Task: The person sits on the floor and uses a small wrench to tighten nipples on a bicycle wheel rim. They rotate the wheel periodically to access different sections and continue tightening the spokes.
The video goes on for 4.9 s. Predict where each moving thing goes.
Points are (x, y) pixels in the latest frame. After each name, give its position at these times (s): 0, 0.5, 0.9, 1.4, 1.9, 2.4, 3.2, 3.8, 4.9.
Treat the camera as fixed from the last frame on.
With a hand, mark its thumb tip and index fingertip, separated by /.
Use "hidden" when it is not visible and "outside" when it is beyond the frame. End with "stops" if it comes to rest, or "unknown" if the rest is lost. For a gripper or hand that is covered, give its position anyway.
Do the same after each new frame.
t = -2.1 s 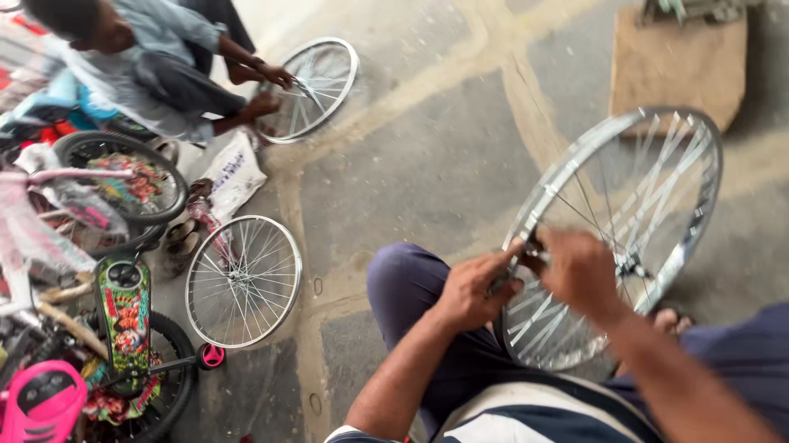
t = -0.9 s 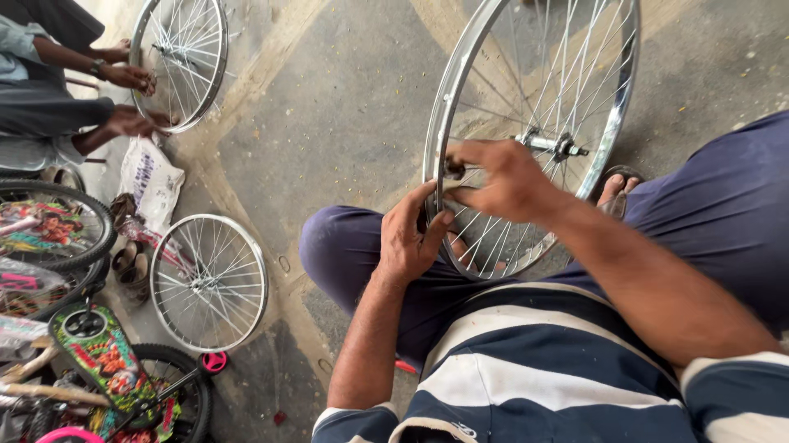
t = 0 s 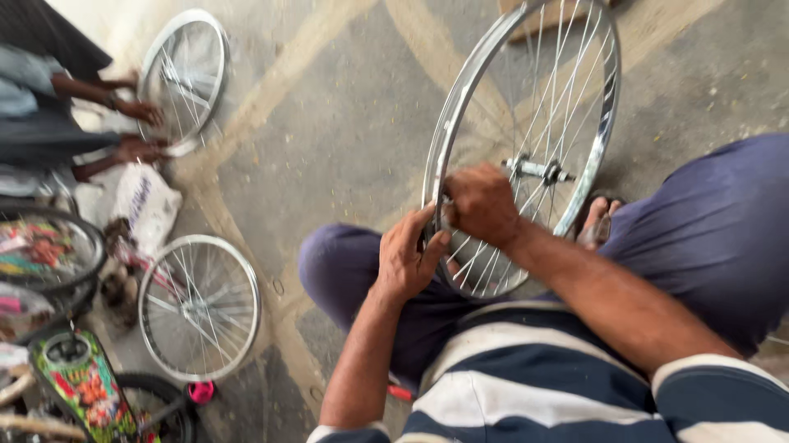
silver spoked bicycle wheel: (523, 145) (530, 141) (528, 148) (532, 145) (528, 145) (529, 144) (524, 165) stops
small metal spoke wrench: (449, 207) (446, 188) (439, 191) (452, 171) (444, 185) (446, 192) (454, 177) (453, 176) (457, 190)
left hand: (447, 232)/(434, 203) (443, 229)/(429, 202) (474, 89)/(458, 45) (436, 199)/(419, 164) (437, 213)/(424, 179) (434, 209)/(424, 179) (438, 200)/(434, 170) (444, 197)/(438, 168) (451, 209)/(442, 176)
right hand: (441, 202)/(448, 193) (434, 199)/(442, 171) (439, 181)/(436, 182) (451, 187)/(453, 167) (451, 193)/(433, 182) (438, 213)/(446, 201) (453, 186)/(451, 176) (445, 191)/(444, 176) (436, 191)/(453, 173)

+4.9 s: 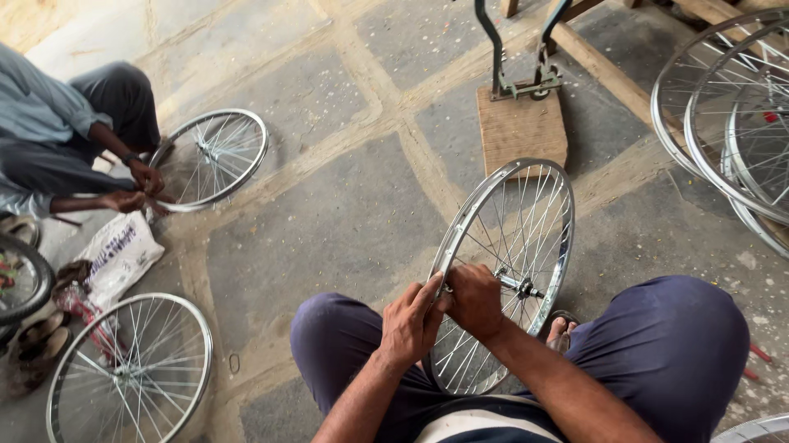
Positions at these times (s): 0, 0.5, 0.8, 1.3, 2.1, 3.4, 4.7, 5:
silver spoked bicycle wheel: (501, 278) (502, 278) (499, 280) (506, 273) (512, 263) (503, 285) stops
small metal spoke wrench: (446, 288) (440, 284) (443, 275) (441, 291) (461, 269) (452, 278) (449, 288) (449, 284)
left hand: (441, 302)/(438, 273) (437, 293)/(435, 269) (436, 295)/(431, 270) (439, 248)/(434, 223) (434, 301)/(431, 277) stops
right hand: (429, 286)/(444, 273) (432, 280)/(444, 279) (448, 286)/(439, 270) (434, 309)/(434, 283) (454, 281)/(457, 265) (432, 282)/(436, 275) (436, 281)/(445, 273) (443, 299)/(437, 293)

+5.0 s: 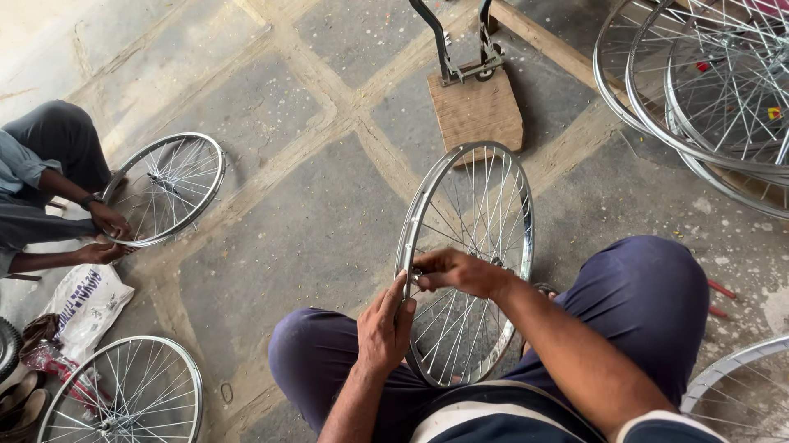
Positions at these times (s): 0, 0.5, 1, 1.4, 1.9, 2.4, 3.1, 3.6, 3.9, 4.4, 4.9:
small metal spoke wrench: (417, 278) (416, 271) (424, 277) (415, 275) (411, 275) (411, 275) (410, 287) (436, 248) (416, 269) (423, 277) (440, 286)
left hand: (409, 299)/(402, 271) (410, 297)/(402, 269) (412, 299)/(404, 270) (406, 297)/(400, 270) (405, 293)/(398, 269) (405, 298)/(399, 272) (409, 207)/(408, 192) (392, 245)/(387, 230) (395, 301)/(387, 283) (425, 282)/(399, 272) (446, 321)/(418, 282)
right hand: (413, 294)/(406, 288) (420, 284)/(413, 270) (405, 285)/(416, 277) (402, 283)/(400, 274) (403, 280)/(414, 269) (408, 286)/(396, 277) (405, 302)/(402, 274) (424, 261)/(438, 241) (417, 282)/(412, 266) (409, 272)/(428, 263) (427, 294)/(416, 281)

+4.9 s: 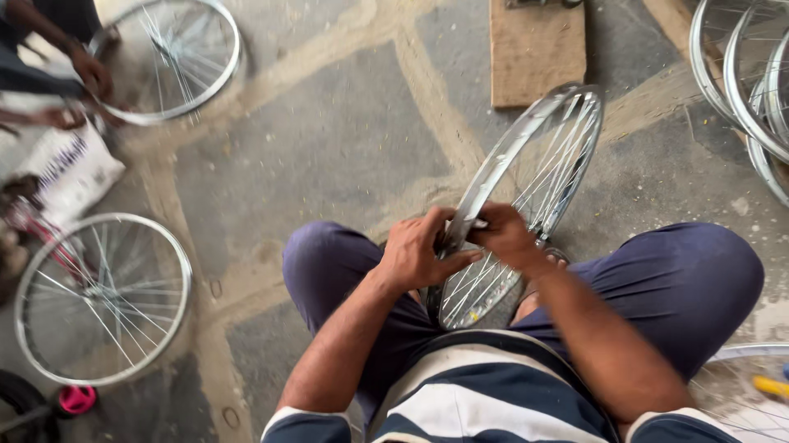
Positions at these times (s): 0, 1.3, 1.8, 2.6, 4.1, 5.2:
small metal spoke wrench: (477, 225) (476, 239) (469, 231) (465, 233) (464, 195) (471, 210)
left hand: (477, 261)/(455, 216) (474, 265)/(456, 222) (460, 261)/(446, 224) (462, 252)/(445, 218) (455, 228)/(452, 182) (460, 239)/(455, 200)
right hand: (460, 231)/(453, 215) (475, 239)/(466, 225) (478, 238)/(470, 221) (443, 233)/(442, 212) (467, 203)/(467, 188) (451, 222)/(448, 213)

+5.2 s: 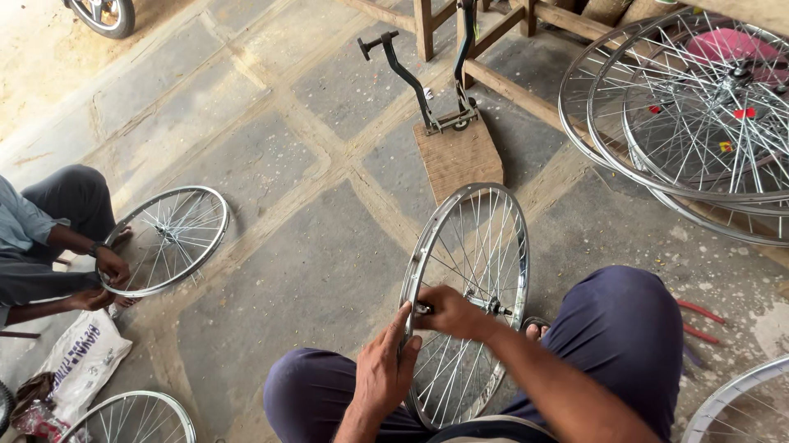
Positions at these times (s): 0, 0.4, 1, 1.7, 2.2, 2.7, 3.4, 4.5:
silver spoked bicycle wheel: (466, 308) (468, 309) (465, 309) (463, 307) (466, 308) (464, 306) (464, 291) (454, 293)
small metal spoke wrench: (422, 309) (422, 310) (424, 308) (424, 308) (426, 311) (429, 318) (429, 324) (451, 321)
left hand: (417, 339)/(404, 304) (416, 339)/(406, 305) (418, 343)/(406, 307) (417, 340)/(406, 306) (422, 346)/(401, 306) (423, 349)/(392, 306) (422, 353)/(384, 313) (436, 356)/(400, 308)
right hand: (407, 324)/(404, 317) (411, 310)/(422, 306) (410, 313)/(420, 300) (413, 310)/(422, 304) (430, 317)/(413, 300) (424, 323)/(424, 315) (411, 321)/(426, 315) (433, 328)/(435, 317)

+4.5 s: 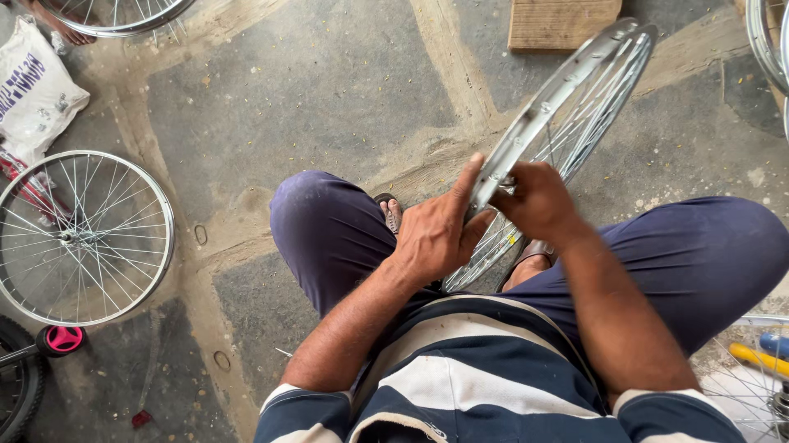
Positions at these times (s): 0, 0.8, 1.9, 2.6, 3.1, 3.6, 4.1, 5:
silver spoked bicycle wheel: (549, 158) (521, 175) (519, 155) (538, 161) (532, 164) (522, 173) (516, 176) (526, 170)
small metal spoke wrench: (507, 186) (480, 165) (488, 144) (462, 172) (473, 156) (466, 165) (467, 159) (471, 168)
left hand: (491, 219)/(470, 153) (460, 193)/(436, 141) (431, 199)/(416, 173) (460, 187)/(451, 155) (466, 174)/(464, 145) (458, 175)/(459, 148) (453, 178)/(453, 150) (460, 181)/(460, 150)
right hand: (483, 187)/(488, 175) (464, 158)/(484, 160) (481, 157)/(493, 147) (449, 171)/(473, 171) (462, 152)/(464, 142) (453, 160)/(469, 157) (450, 167)/(457, 150) (447, 165)/(468, 157)

